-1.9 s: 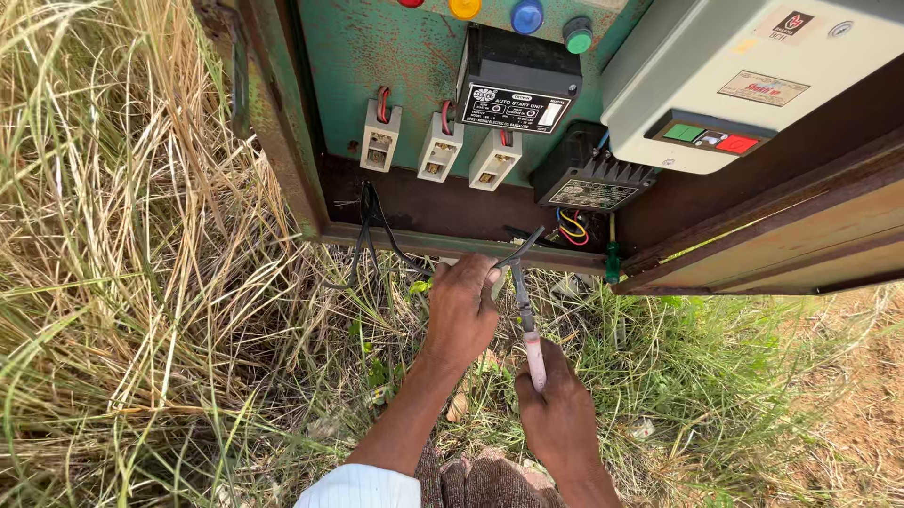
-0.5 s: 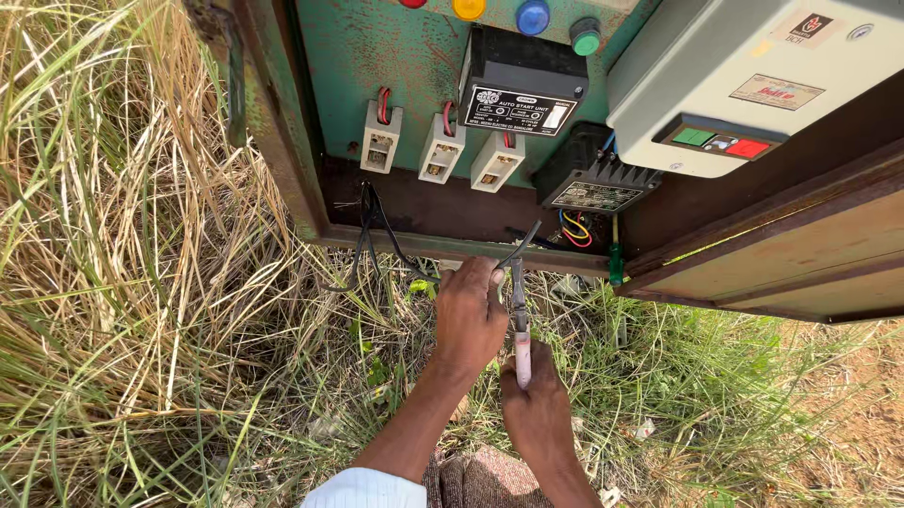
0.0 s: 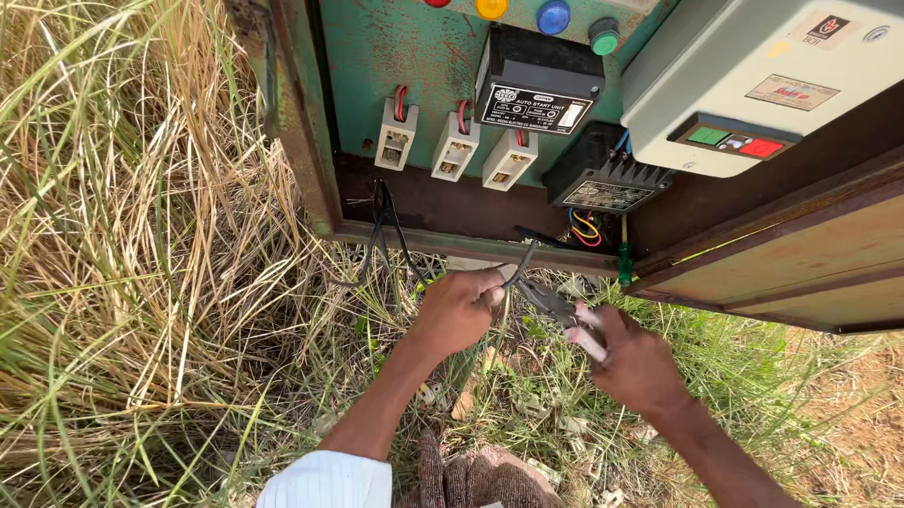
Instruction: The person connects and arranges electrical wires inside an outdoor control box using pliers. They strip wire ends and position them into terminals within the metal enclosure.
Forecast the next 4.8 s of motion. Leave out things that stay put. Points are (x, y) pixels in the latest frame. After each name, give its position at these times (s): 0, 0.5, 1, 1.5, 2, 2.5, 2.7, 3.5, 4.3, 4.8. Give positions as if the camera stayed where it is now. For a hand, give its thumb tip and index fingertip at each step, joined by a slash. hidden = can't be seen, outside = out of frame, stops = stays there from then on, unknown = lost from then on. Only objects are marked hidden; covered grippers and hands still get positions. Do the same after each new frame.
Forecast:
pink-handled pliers: (572, 319) (555, 334) (551, 336) (545, 337) (549, 343) (575, 324) (562, 350) (558, 346) (571, 339) (568, 340)
left hand: (493, 300)/(502, 288) (498, 282)/(496, 280) (496, 290)/(496, 284) (489, 298)/(496, 280) (484, 320)/(491, 298) (492, 311)/(496, 311) (490, 311)/(492, 314) (489, 308)/(489, 310) (497, 307)/(495, 310) (496, 304)/(491, 313)
right hand: (595, 354)/(595, 316) (552, 368)/(564, 344) (549, 372)/(566, 340) (544, 380)/(558, 361) (557, 371)/(562, 359) (601, 350)/(600, 330) (569, 377)/(571, 350) (570, 377)/(580, 358) (581, 373)/(583, 348) (578, 367)/(581, 335)

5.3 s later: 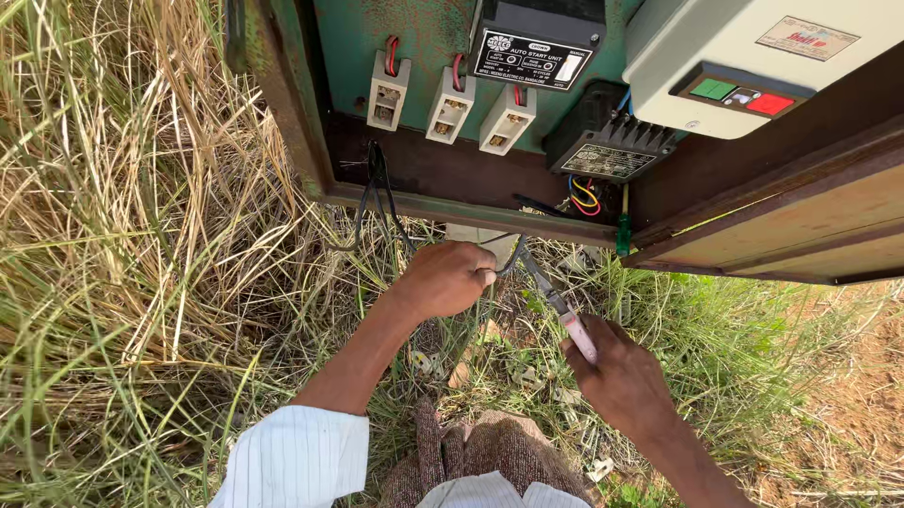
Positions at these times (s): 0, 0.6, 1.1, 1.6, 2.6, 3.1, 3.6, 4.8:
pink-handled pliers: (564, 312) (559, 315) (560, 314) (571, 307) (617, 301) (568, 286) stops
left hand: (491, 278)/(485, 284) (490, 276)/(482, 286) (491, 276)/(482, 286) (485, 288)/(487, 286) (490, 286)/(488, 290) (478, 299)/(481, 301) (471, 296)/(477, 305) (482, 293)/(481, 302)
right hand: (569, 346)/(579, 330) (571, 348)/(578, 324) (573, 351)/(580, 334) (599, 339)/(593, 306) (638, 344)/(630, 290) (628, 324)/(592, 256) (632, 305)/(588, 249) (640, 308)/(598, 259)

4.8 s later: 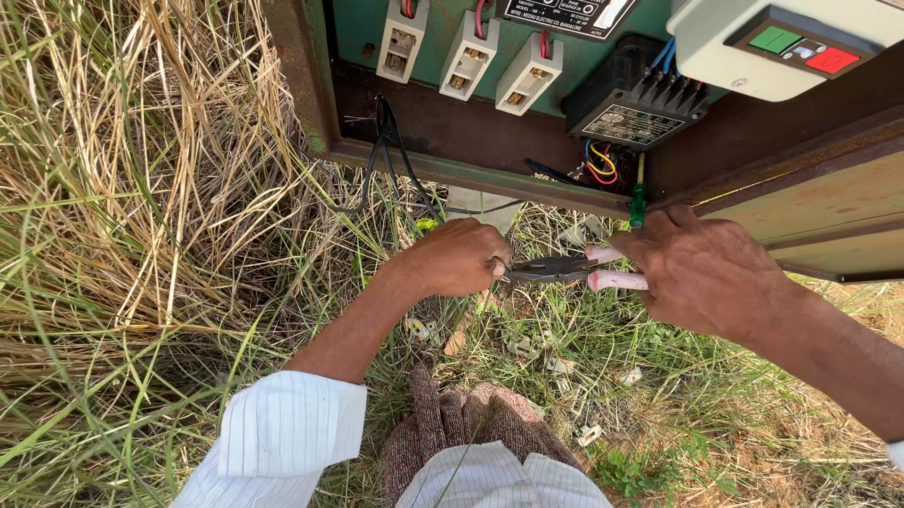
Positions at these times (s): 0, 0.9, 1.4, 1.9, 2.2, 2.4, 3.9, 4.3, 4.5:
pink-handled pliers: (586, 268) (575, 296) (558, 329) (559, 315) (536, 334) (548, 351) (601, 299) (588, 282) (559, 286)
left hand: (492, 269)/(490, 278) (490, 278)/(486, 281) (489, 261)/(501, 262) (491, 254)/(499, 252) (496, 257)/(507, 253) (499, 270)/(510, 266) (504, 267)/(504, 273) (514, 220)/(515, 232) (511, 219)/(512, 227)
right hand: (658, 289)/(616, 237) (591, 322)/(593, 319) (560, 368)/(557, 371) (551, 354)/(540, 357) (542, 390)/(529, 408) (549, 406)/(542, 401) (615, 333)/(615, 332) (566, 319)/(579, 296) (550, 330)/(569, 294)

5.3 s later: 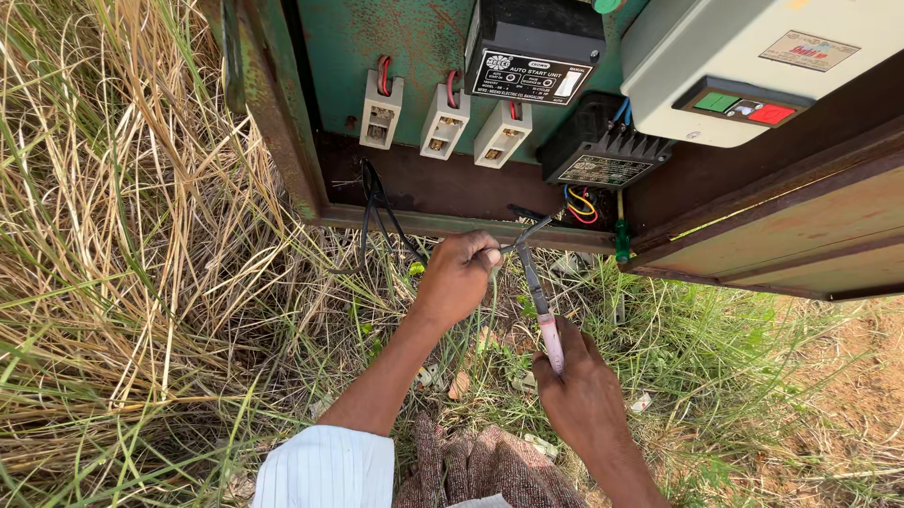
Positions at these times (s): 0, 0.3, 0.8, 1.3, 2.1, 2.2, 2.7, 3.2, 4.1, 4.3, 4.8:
pink-handled pliers: (544, 313) (544, 312) (545, 314) (554, 380) (626, 379) (606, 365) (591, 347) (551, 345) (565, 351) stops
black electrical wire: (425, 262) (426, 262) (428, 264) (440, 256) (450, 270) (449, 262) (445, 264) (434, 277) stops
left hand: (494, 253)/(499, 259) (494, 253)/(498, 259) (497, 258)/(497, 263) (511, 289)/(512, 288) (526, 282)/(529, 285) (524, 281)/(530, 282) (520, 288)/(526, 288) (508, 293)/(507, 289) (502, 295)/(506, 291) (504, 297)/(509, 290) (500, 304)/(509, 299)
right hand: (541, 361)/(562, 317) (544, 361)/(567, 317) (546, 361)/(565, 331) (553, 454)/(543, 425) (620, 424)/(638, 389) (600, 416)/(613, 381) (580, 394)/(594, 357) (547, 379)/(540, 372) (567, 410)/(570, 369) (568, 411)/(570, 371) (558, 404)/(575, 356)

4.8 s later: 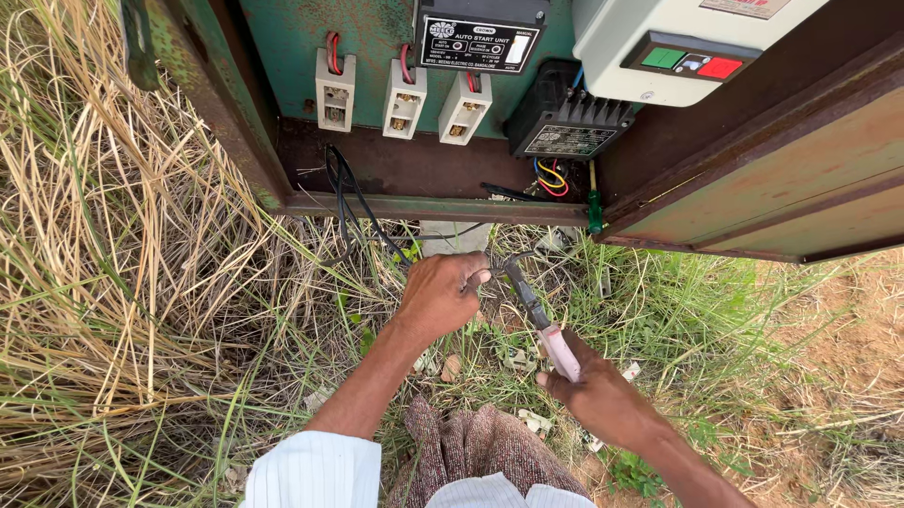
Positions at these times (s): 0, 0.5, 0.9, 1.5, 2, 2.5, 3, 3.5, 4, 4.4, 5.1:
pink-handled pliers: (547, 329) (559, 341) (546, 351) (543, 369) (553, 364) (533, 381) (548, 388) (549, 379) (530, 380) (541, 394) (639, 414)
black electrical wire: (410, 264) (421, 253) (419, 254) (438, 244) (433, 252) (440, 246) (444, 243) (437, 241) (441, 237) (451, 233) (479, 216)
left hand: (475, 283)/(484, 277) (485, 278)/(494, 278) (489, 270)/(483, 276) (517, 226)/(508, 229) (511, 230)/(499, 241) (519, 238)/(504, 248) (520, 231)/(510, 226) (522, 230)/(502, 244) (523, 234)/(504, 247) (526, 228)/(516, 231) (570, 214)/(544, 227)
right hand: (538, 377)/(554, 330) (555, 407)/(556, 365) (538, 416)/(536, 384) (533, 449)/(528, 413) (550, 424)/(566, 379) (527, 449)/(517, 421) (545, 452)/(530, 417) (543, 444)/(550, 413) (529, 453)/(521, 422) (538, 470)/(519, 430) (623, 469)/(645, 410)

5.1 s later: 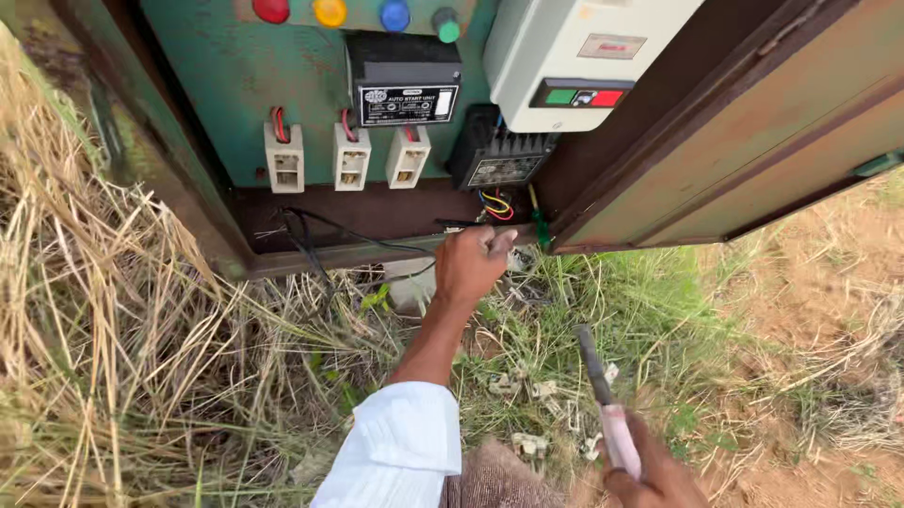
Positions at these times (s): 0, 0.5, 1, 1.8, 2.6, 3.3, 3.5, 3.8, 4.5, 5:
pink-handled pliers: (609, 405) (566, 381) (550, 354) (553, 373) (551, 385) (547, 390) (546, 391) (553, 389) (535, 379) (547, 371)
black electrical wire: (431, 253) (410, 256) (393, 295) (386, 305) (389, 309) (386, 310) (385, 311) (381, 296) (421, 268) (413, 266)
left hand: (509, 237)/(490, 253) (498, 257)/(457, 274) (474, 292)/(457, 296) (452, 342)/(462, 335) (452, 349)/(460, 343) (450, 355)/(456, 349) (450, 354)/(456, 347) (417, 319)/(411, 314) (436, 276)/(443, 280) (441, 279)/(444, 275)
right hand: (605, 459)/(614, 400) (589, 433)/(592, 360) (562, 396)/(574, 362) (576, 417)/(572, 400) (585, 432)/(569, 395) (579, 442)/(555, 392) (578, 440)/(558, 394) (568, 440)/(566, 409) (571, 435)/(580, 383) (579, 430)/(595, 382)

